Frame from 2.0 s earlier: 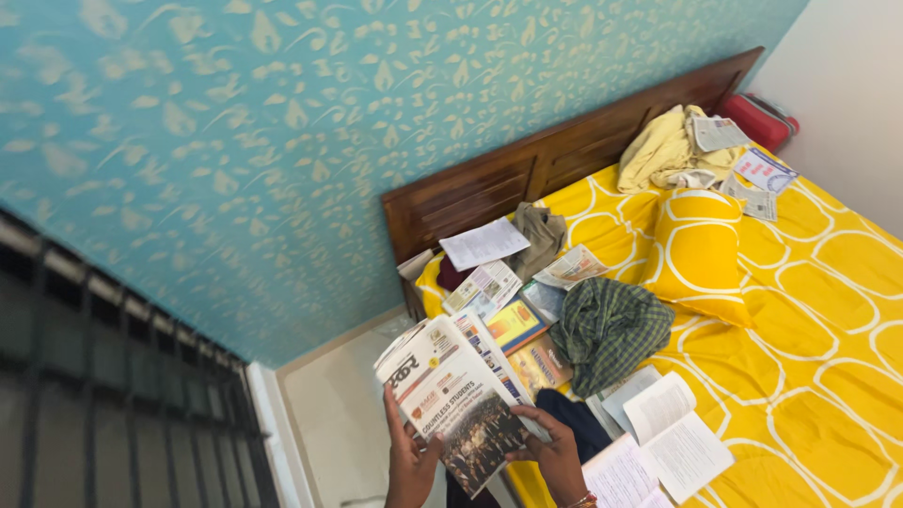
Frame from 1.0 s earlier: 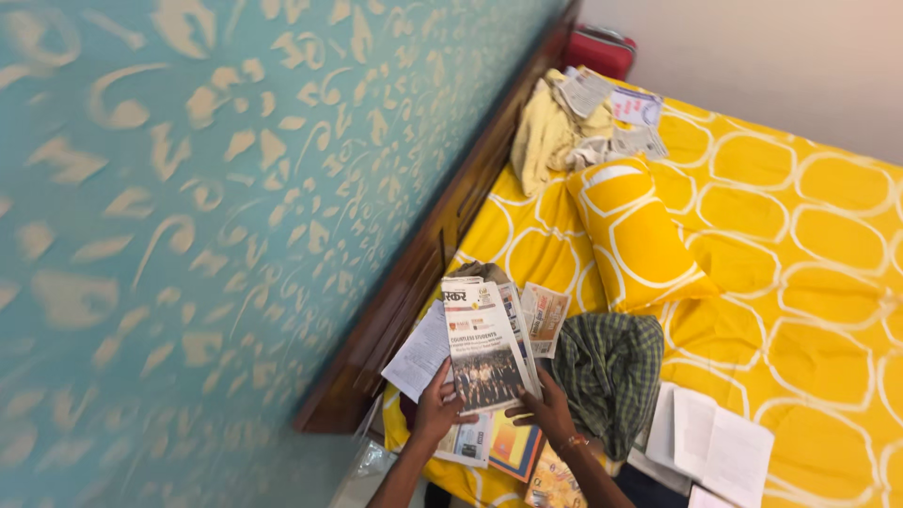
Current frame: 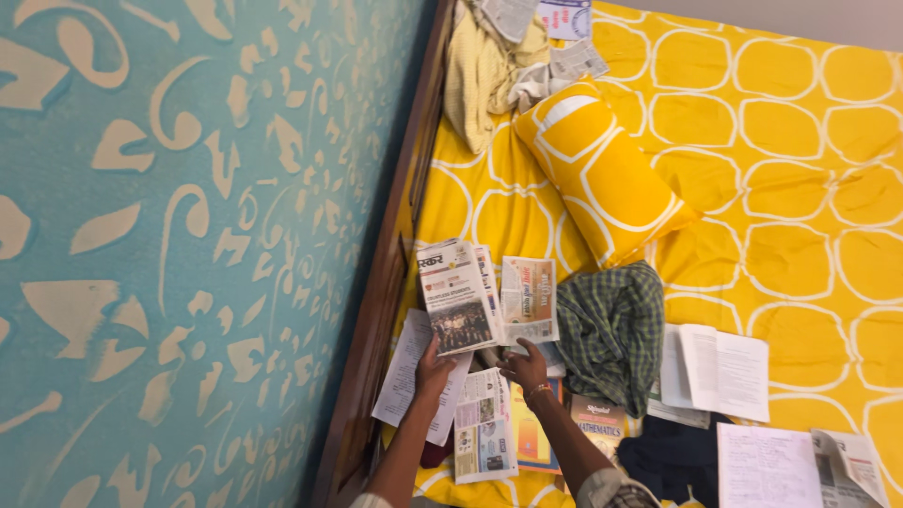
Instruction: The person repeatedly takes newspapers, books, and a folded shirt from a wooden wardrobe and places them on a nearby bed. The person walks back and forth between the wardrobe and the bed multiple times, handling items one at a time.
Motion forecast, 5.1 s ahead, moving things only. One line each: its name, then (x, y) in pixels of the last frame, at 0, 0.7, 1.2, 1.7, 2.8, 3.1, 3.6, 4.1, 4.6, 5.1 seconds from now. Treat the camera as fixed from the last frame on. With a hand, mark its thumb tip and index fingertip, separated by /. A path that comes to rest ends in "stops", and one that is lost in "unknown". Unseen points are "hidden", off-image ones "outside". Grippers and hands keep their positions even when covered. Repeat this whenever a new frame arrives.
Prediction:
folded white newspaper with group photo: (459, 298) (424, 394) (424, 394) hidden hidden hidden hidden hidden hidden hidden
left hand: (456, 360)/(437, 331) outside/(495, 475) (761, 483)/(755, 428) outside outside outside outside outside outside outside
right hand: (510, 355)/(517, 336) (680, 483)/(648, 463) outside outside outside outside outside outside outside outside

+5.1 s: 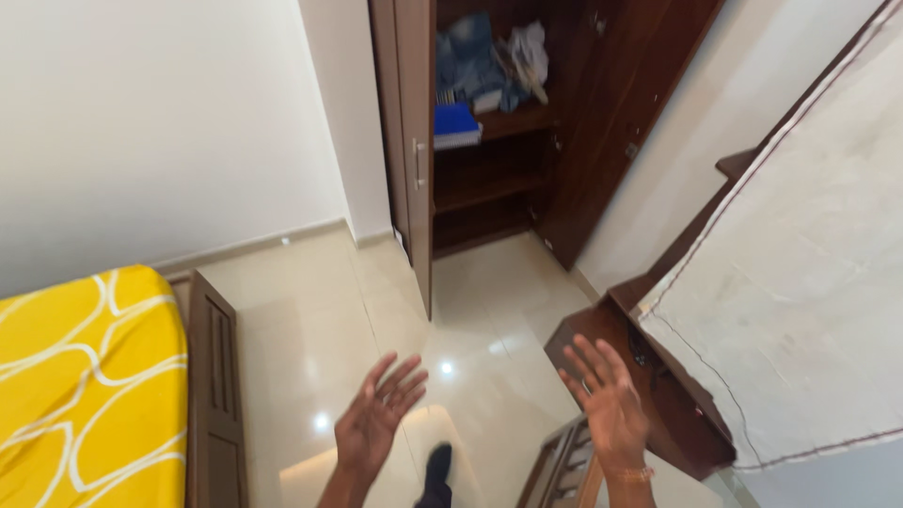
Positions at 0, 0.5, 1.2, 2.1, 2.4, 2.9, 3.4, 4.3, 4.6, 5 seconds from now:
folded newspaper with maroon cover: hidden (507, 64) (507, 64) (507, 64) (507, 64) (500, 61) (514, 55) (473, 109) (459, 183) (420, 258)
left hand: (368, 385)/(394, 356) (391, 246)/(413, 231) (472, 147)/(478, 142) (491, 92)/(492, 91) (493, 91)/(491, 94) (493, 82)/(493, 84) (509, 77)/(507, 76) (489, 164)/(460, 166) (481, 237)/(446, 244) (454, 309)/(411, 325)
right hand: (624, 381)/(598, 343) (583, 260)/(568, 241) (623, 121)/(604, 117) (575, 67)/(564, 69) (537, 80)/(531, 80) (520, 91)/(518, 87) (527, 89)/(515, 83) (491, 120)/(460, 116) (476, 179)/(437, 181) (439, 249)/(397, 251)

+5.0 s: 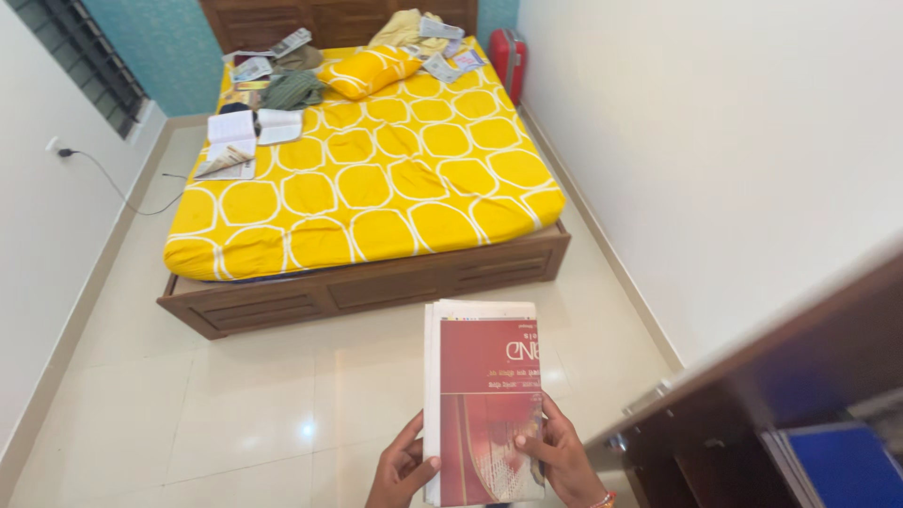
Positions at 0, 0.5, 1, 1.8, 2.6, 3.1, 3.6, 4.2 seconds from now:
folded newspaper with maroon cover: (484, 404) (445, 298) (466, 229) (559, 142) (598, 98) (563, 68) (525, 49) (499, 12)
left hand: (437, 457)/(430, 407) (408, 336)/(401, 310) (429, 254)/(432, 234) (521, 164)/(527, 155) (572, 124)/(568, 117) (531, 91)/(532, 91) (501, 77)/(498, 71) (483, 27)/(480, 9)
right hand: (517, 438)/(521, 387) (471, 326)/(480, 294) (487, 252)/(494, 236) (584, 162)/(592, 156) (625, 113)/(621, 106) (588, 75)/(582, 73) (548, 50)/(540, 51) (515, 22)/(505, 25)

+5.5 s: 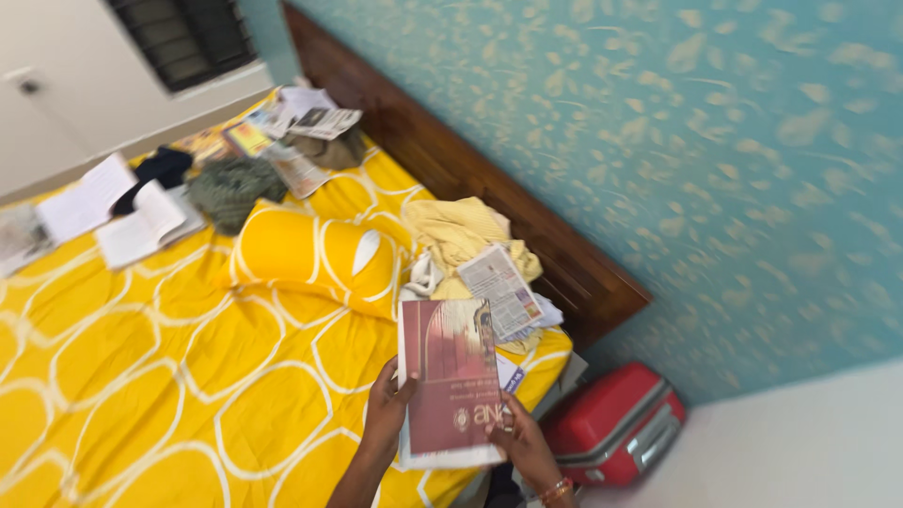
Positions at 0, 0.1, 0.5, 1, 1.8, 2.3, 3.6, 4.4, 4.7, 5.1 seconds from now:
folded newspaper with maroon cover: (450, 381) (465, 354) (474, 278) (460, 233) (424, 207) (406, 176) hidden hidden hidden hidden
left hand: (414, 377)/(413, 358) (438, 372)/(425, 344) (471, 330)/(442, 305) (456, 273)/(441, 260) (429, 254)/(417, 250) (385, 299)/(377, 283) outside outside unknown
right hand: (487, 431)/(491, 390) (507, 396)/(508, 364) (517, 303)/(508, 276) (501, 256)/(486, 232) (468, 231)/(454, 217) (462, 214)/(445, 205) outside outside outside outside

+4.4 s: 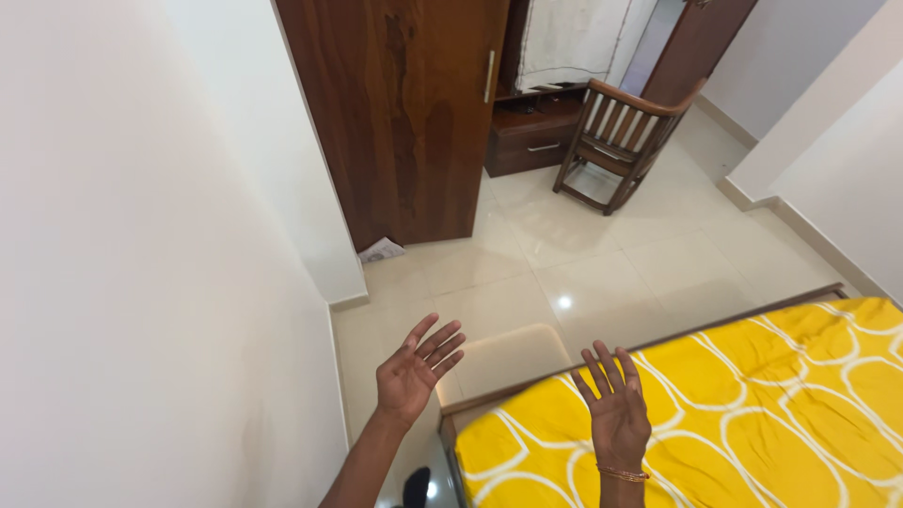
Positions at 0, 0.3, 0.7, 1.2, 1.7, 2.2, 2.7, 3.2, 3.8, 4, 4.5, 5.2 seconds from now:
left hand: (412, 341)/(436, 316) (370, 221)/(398, 209) (396, 143)/(419, 139) (459, 69)/(476, 67) (505, 28)/(519, 28) outside outside outside outside outside outside outside
right hand: (633, 383)/(619, 349) (557, 279)/(552, 259) (558, 191)/(558, 180) (603, 94)/(600, 92) (625, 23)/(617, 26) outside outside outside outside outside outside outside

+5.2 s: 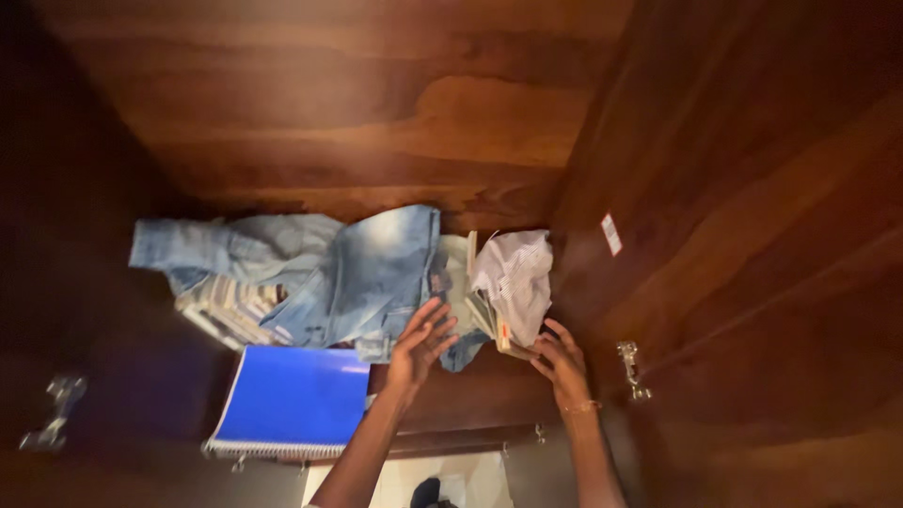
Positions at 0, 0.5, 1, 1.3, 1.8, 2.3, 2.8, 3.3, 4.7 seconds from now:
folded white checked shirt: (515, 282) (525, 279) (504, 323) (469, 401) outside outside outside outside outside
left hand: (425, 327)/(435, 301) (500, 288)/(503, 280) (462, 342)/(472, 334) (426, 435)/(438, 427) outside outside outside unknown
right hand: (542, 343)/(547, 323) (528, 312)/(528, 307) (536, 351)/(523, 333) (508, 389)/(490, 375) (398, 466)/(367, 467) outside outside outside outside

